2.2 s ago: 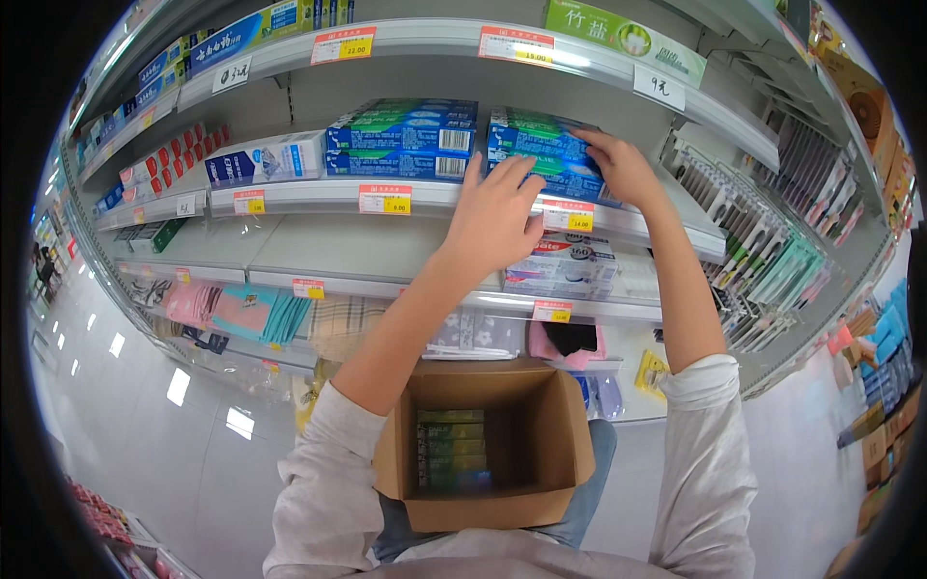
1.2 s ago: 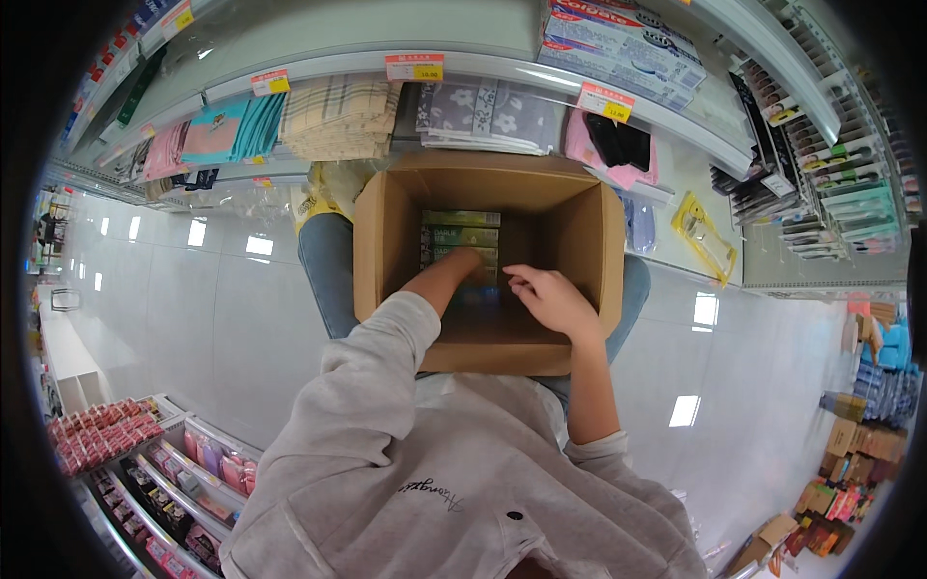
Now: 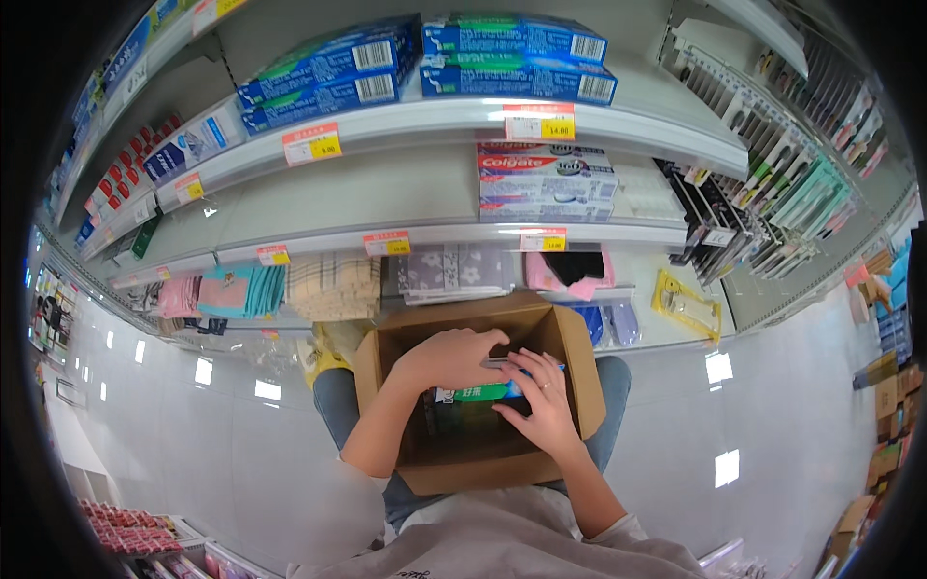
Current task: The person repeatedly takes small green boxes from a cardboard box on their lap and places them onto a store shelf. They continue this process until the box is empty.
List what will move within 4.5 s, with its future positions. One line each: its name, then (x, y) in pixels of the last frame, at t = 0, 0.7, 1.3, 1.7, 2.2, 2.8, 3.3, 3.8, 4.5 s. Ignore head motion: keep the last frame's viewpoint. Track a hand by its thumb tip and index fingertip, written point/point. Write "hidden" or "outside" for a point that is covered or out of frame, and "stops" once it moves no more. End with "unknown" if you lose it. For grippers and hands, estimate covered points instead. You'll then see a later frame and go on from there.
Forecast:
blue Darlie toothpaste box: (490, 388) (521, 12) (491, 42) hidden hidden hidden hidden hidden (518, 47)
green Darlie toothpaste box: (414, 459) (414, 459) (414, 459) hidden hidden hidden hidden (487, 398) (577, 320)
left hand: (504, 381)/(498, 345) (476, 132)/(444, 68) (458, 158)/(460, 110) (518, 333)/(525, 328) (475, 407)/(474, 403) (500, 423)/(504, 421) (495, 423)/(497, 421) (483, 393)/(497, 377) (544, 346)/(560, 298)
right hand: (500, 404)/(503, 367) (571, 62)/(552, 7) (536, 62)/(536, 27) outside outside (733, 578)/(762, 578) (554, 396)/(549, 387) (504, 411)/(520, 369) (599, 347)/(625, 304)

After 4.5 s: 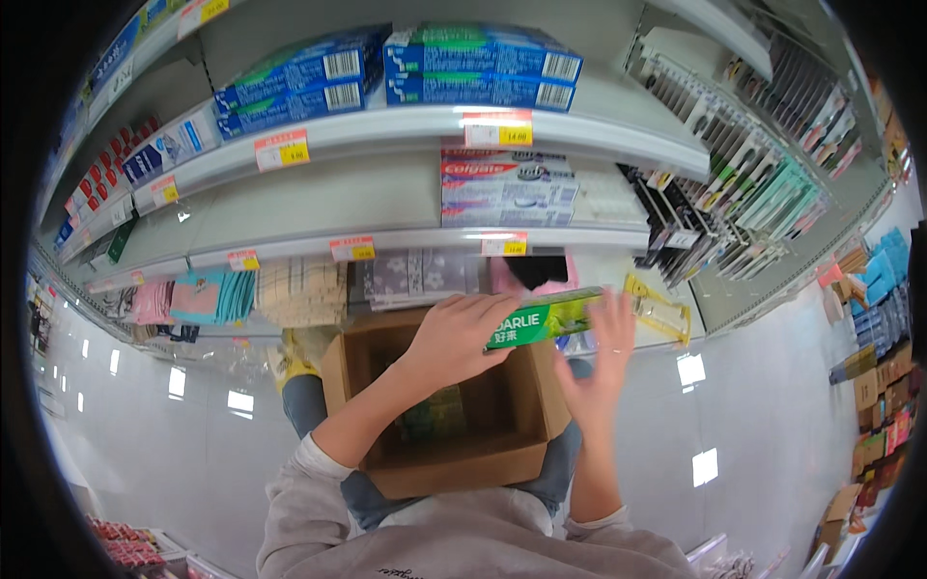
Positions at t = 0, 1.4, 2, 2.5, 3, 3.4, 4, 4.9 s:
green Darlie toothpaste box: (539, 320) (626, 110) (644, 115) stops
green Darlie toothpaste box: hidden hidden hidden hidden hidden (439, 427) (443, 415) (453, 383)
left hand: (509, 347)/(524, 300) (523, 339)/(525, 333) (437, 407)/(434, 398) (437, 412)/(437, 407) (437, 427)/(436, 421) (432, 435)/(431, 429) (472, 400)/(468, 393) (555, 375)/(563, 361)
right hand: (564, 348)/(589, 304) (646, 111)/(636, 96) (604, 199)/(617, 160) (470, 439)/(462, 427) (470, 446)/(463, 430) (469, 447)/(463, 430) (476, 421)/(486, 373) (467, 411)/(474, 386)

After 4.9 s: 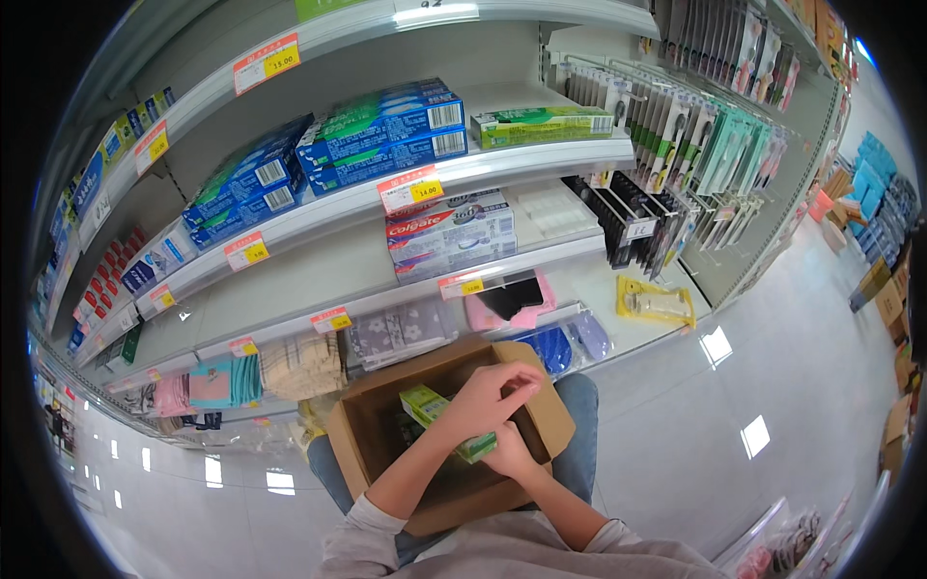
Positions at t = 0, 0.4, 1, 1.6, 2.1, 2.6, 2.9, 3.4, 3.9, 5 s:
green Darlie toothpaste box: (446, 423) (496, 421) (648, 151) (513, 95) (509, 114) (503, 111) hidden hidden hidden hidden
left hand: (530, 395)/(535, 380) (523, 390)/(534, 376) (542, 156)/(538, 111) (528, 175)/(533, 119) (529, 178)/(531, 120) (542, 183)/(551, 130) (555, 368)/(551, 358) (493, 440)/(490, 435) (457, 445)/(449, 433) (459, 474)/(455, 467)
right hand: (466, 446)/(467, 421) (493, 413)/(505, 388) (639, 187)/(664, 142) (538, 108)/(508, 76) (532, 113)/(507, 106) (535, 111)/(506, 106) (570, 121)/(552, 123) (483, 434)/(475, 438) (491, 465)/(484, 456) (491, 468)/(485, 456)

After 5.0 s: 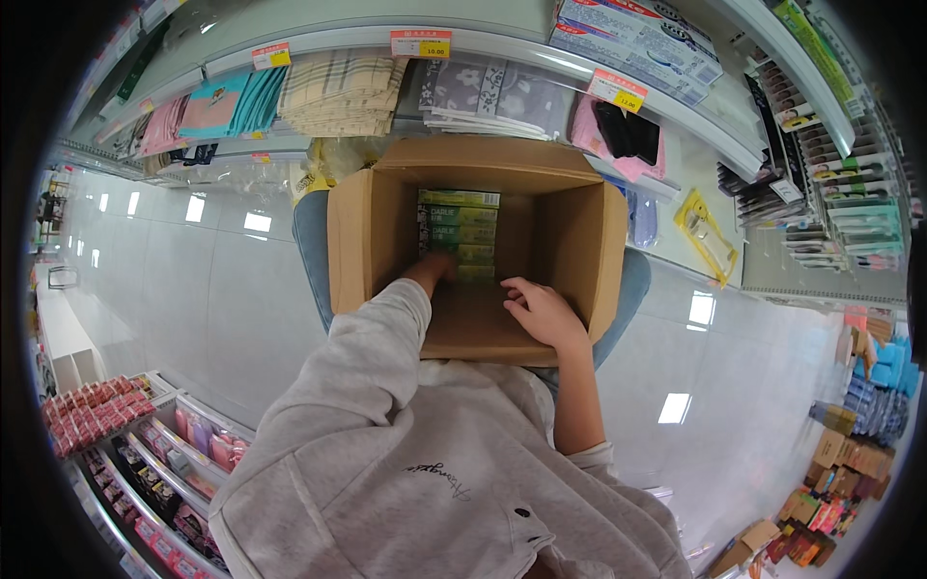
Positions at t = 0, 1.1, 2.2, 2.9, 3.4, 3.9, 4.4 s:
green Darlie toothpaste box: (463, 272) (627, 261) hidden hidden hidden hidden hidden
left hand: (451, 279)/(448, 269) (664, 171)/(682, 152) (781, 64)/(804, 32) (782, 114)/(820, 108) (516, 249)/(515, 240) (460, 223)/(463, 202) (451, 238)/(449, 236)
right hand: (507, 303)/(506, 285) (573, 267)/(617, 241) (800, 23)/outside unknown

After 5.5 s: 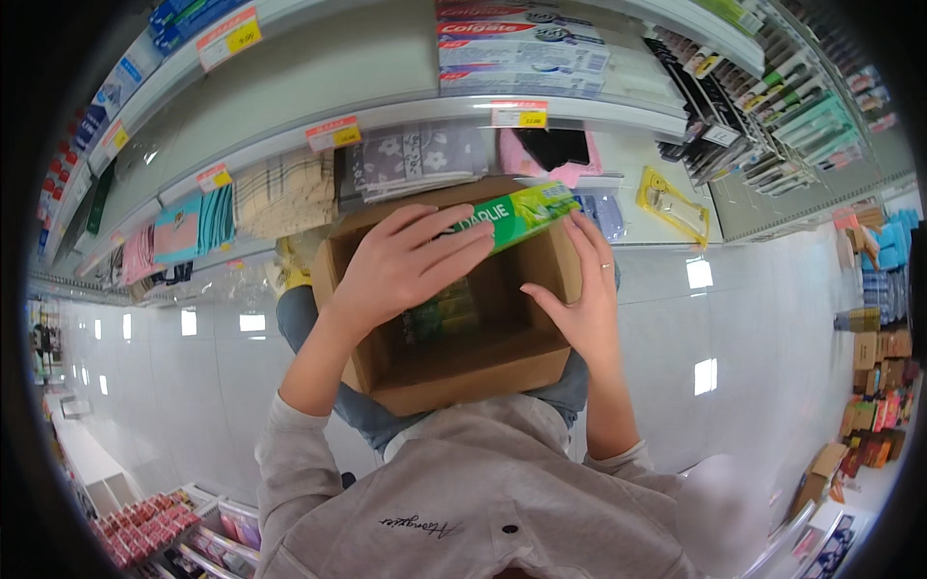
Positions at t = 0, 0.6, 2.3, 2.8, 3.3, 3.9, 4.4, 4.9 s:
green Darlie toothpaste box: (507, 220) (681, 241) outside outside hidden hidden hidden hidden
left hand: (451, 259)/(482, 241) (639, 243)/(684, 250) (680, 22)/outside (683, 25)/outside (681, 60)/(701, 24) (508, 296)/(502, 287) (448, 341)/(446, 332) (445, 335)/(442, 327)
right hand: (526, 288)/(562, 223) (702, 267)/(743, 209) outside outside unknown

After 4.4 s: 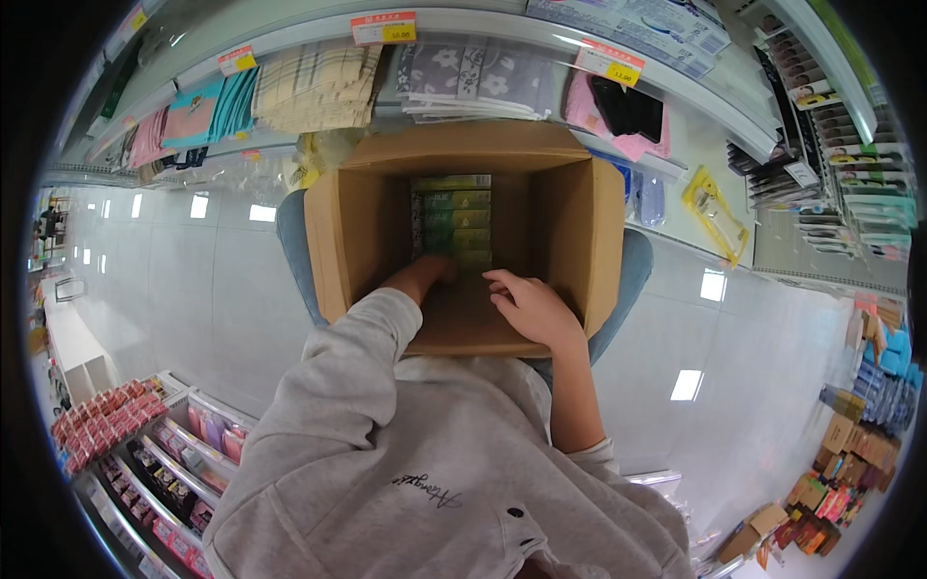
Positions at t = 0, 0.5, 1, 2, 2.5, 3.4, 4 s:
green Darlie toothpaste box: (463, 261) (460, 259) (463, 249) (461, 264) (487, 211) (564, 204) hidden
left hand: (455, 277)/(455, 267) (453, 272)/(452, 261) (462, 256)/(465, 246) (467, 270)/(459, 251) (466, 168)/(485, 161) (583, 209)/(579, 153) unknown
right hand: (495, 295)/(488, 275) (491, 298)/(485, 274) (499, 291)/(495, 266) (501, 288)/(504, 247) (494, 271)/(521, 220) (547, 247)/(608, 214) unknown

